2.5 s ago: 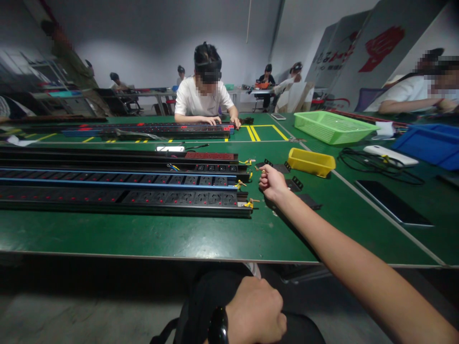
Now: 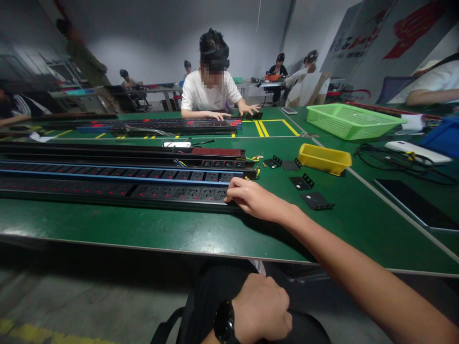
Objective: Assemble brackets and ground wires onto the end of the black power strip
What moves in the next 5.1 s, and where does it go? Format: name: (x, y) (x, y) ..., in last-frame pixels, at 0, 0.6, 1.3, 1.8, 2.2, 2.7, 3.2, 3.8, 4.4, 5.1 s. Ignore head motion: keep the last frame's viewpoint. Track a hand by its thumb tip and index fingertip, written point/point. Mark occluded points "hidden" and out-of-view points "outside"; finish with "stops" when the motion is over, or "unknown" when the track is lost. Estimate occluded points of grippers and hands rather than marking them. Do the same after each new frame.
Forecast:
yellow-green ground wire: (257, 173) (257, 173) (257, 173) (257, 173) (261, 160) (262, 155) (257, 158) (255, 169) stops
left hand: (290, 315)/(278, 308) (291, 316)/(277, 308) (289, 315)/(277, 311) (320, 294)/(302, 293) (263, 161)/(257, 164) (264, 156)/(261, 156) (255, 158)/(250, 161) (249, 162)/(248, 163) stops
right hand: (235, 199)/(226, 205) (235, 198)/(226, 205) (271, 153)/(263, 150) (271, 153)/(270, 151) (268, 148)/(260, 151) (271, 147)/(264, 148) (263, 151)/(256, 153) (275, 157)/(271, 159) (267, 163)/(264, 165) (266, 165)/(263, 166)

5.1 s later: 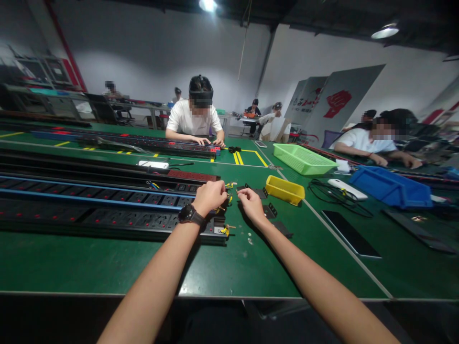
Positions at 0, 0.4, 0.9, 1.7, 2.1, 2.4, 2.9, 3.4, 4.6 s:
right hand: (239, 194)/(237, 195) (239, 195)/(237, 196) (238, 196)/(236, 196) (238, 196)/(235, 196) (232, 198)/(229, 196) (231, 198)/(228, 196) (232, 198)/(230, 197) (233, 198)/(231, 205) (231, 198)/(230, 204)

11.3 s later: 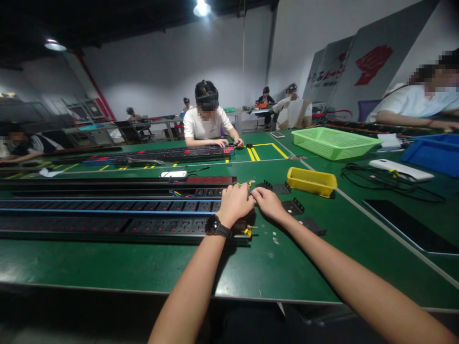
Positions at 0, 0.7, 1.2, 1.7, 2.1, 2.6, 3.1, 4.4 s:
right hand: (253, 192)/(252, 199) (253, 193)/(254, 201) (255, 195)/(254, 196) (255, 197)/(254, 195) (255, 198)/(252, 194) (252, 200)/(248, 194) (251, 201)/(247, 194) (254, 204)/(247, 193)

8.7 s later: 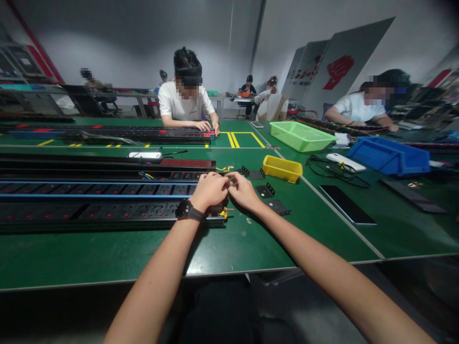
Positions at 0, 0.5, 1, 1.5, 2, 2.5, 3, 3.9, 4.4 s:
black metal bracket: (242, 171) (242, 171) (242, 171) (242, 171) (242, 171) (239, 173) (241, 180) (244, 179) (238, 182)
left hand: (226, 188)/(229, 187) (225, 187)/(228, 187) (226, 187)/(228, 187) (226, 187)/(228, 187) (225, 187)/(228, 187) (225, 188)/(228, 189) (224, 188)/(228, 188) (222, 180)/(224, 178) (220, 184)/(226, 179)
right hand: (231, 187)/(225, 178) (231, 186)/(225, 177) (231, 186)/(225, 177) (231, 187)/(225, 177) (261, 170)/(256, 160) (246, 179)/(242, 170) (249, 175)/(245, 173) (249, 181)/(248, 185) (241, 184)/(236, 184)

